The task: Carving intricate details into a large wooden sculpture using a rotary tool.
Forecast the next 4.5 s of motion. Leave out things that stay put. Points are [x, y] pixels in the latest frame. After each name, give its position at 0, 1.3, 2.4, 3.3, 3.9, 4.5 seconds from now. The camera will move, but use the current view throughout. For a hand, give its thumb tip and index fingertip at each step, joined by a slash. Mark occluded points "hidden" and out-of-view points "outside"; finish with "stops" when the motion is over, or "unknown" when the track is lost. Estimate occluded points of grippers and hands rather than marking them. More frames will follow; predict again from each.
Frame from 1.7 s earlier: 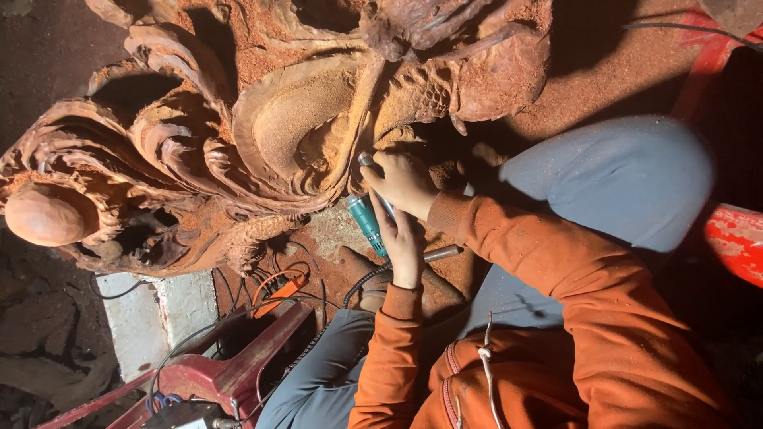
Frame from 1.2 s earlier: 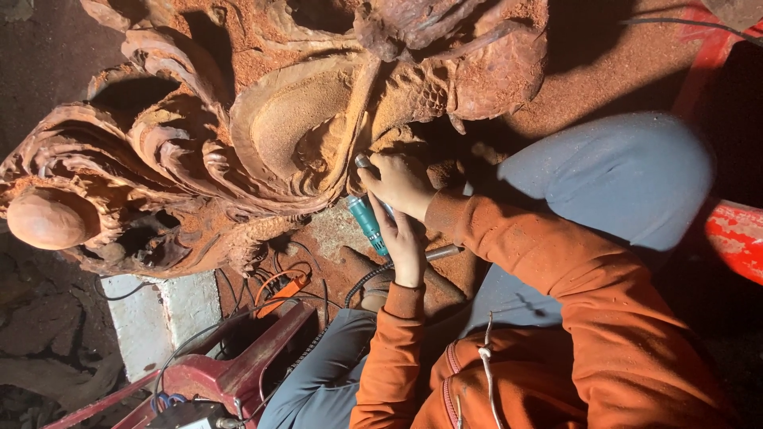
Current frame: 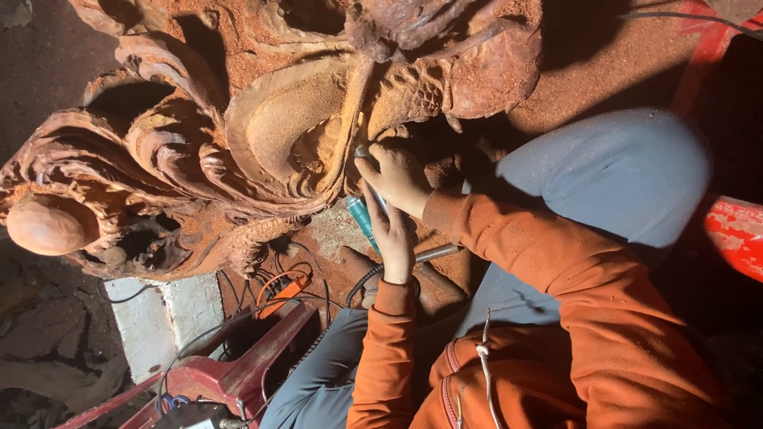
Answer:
left hand: [385, 200]/[357, 180] [383, 195]/[361, 177] [386, 201]/[366, 184] [390, 205]/[370, 189] [397, 206]/[373, 191] [401, 206]/[374, 190]
right hand: [353, 164]/[368, 168] [353, 160]/[373, 168] [356, 169]/[379, 175] [360, 175]/[380, 177] [365, 178]/[385, 178] [367, 177]/[390, 181]

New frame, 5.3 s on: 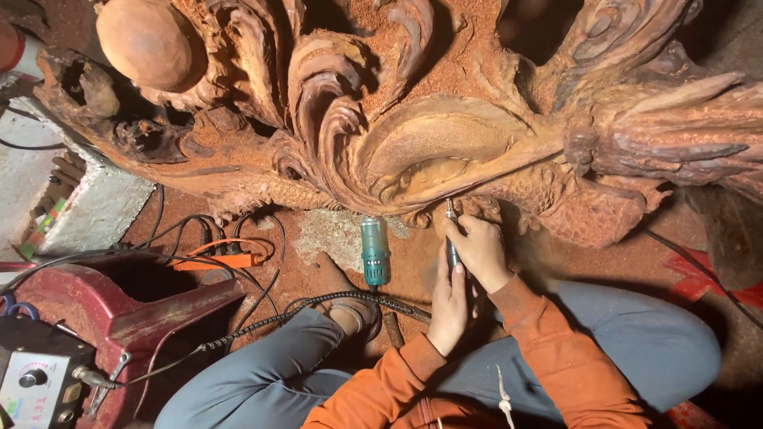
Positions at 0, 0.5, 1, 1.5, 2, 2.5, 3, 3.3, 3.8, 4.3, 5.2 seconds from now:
dark rotary carving handpiece with flexible shaft: [453, 248] [457, 245] [449, 243] [449, 243] [451, 244] [455, 246] [456, 244] [455, 243] [445, 240] [441, 237] [445, 230]
left hand: [456, 267]/[445, 245] [462, 263]/[450, 236] [458, 261]/[446, 234] [457, 261]/[446, 233] [458, 258]/[442, 236] [463, 265]/[451, 239] [460, 259]/[447, 236] [460, 260]/[449, 232] [448, 254]/[441, 227] [441, 252]/[433, 228] [451, 242]/[443, 214]
right hand: [441, 222]/[462, 244] [448, 216]/[464, 237] [441, 214]/[453, 233] [440, 215]/[452, 233] [442, 218]/[453, 235] [449, 219]/[461, 239] [451, 216]/[462, 234] [450, 216]/[459, 235] [446, 213]/[452, 232] [447, 209]/[448, 229] [454, 203]/[451, 217]

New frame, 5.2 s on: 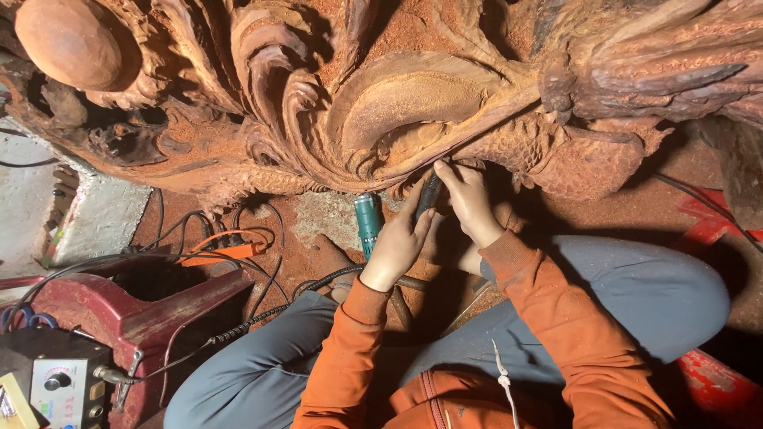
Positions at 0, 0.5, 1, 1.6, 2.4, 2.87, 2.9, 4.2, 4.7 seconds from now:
left hand: [431, 209]/[423, 179] [427, 211]/[418, 182] [432, 215]/[419, 189] [430, 219]/[416, 194] [429, 213]/[417, 188] [432, 220]/[417, 193] [432, 219]/[417, 192] [431, 216]/[414, 190] [432, 213]/[418, 186]
right hand: [437, 165]/[435, 180] [435, 165]/[432, 181] [426, 171]/[425, 186] [424, 173]/[424, 191] [426, 166]/[429, 189] [419, 172]/[422, 192] [422, 170]/[423, 190] [418, 173]/[421, 194] [423, 168]/[421, 188]

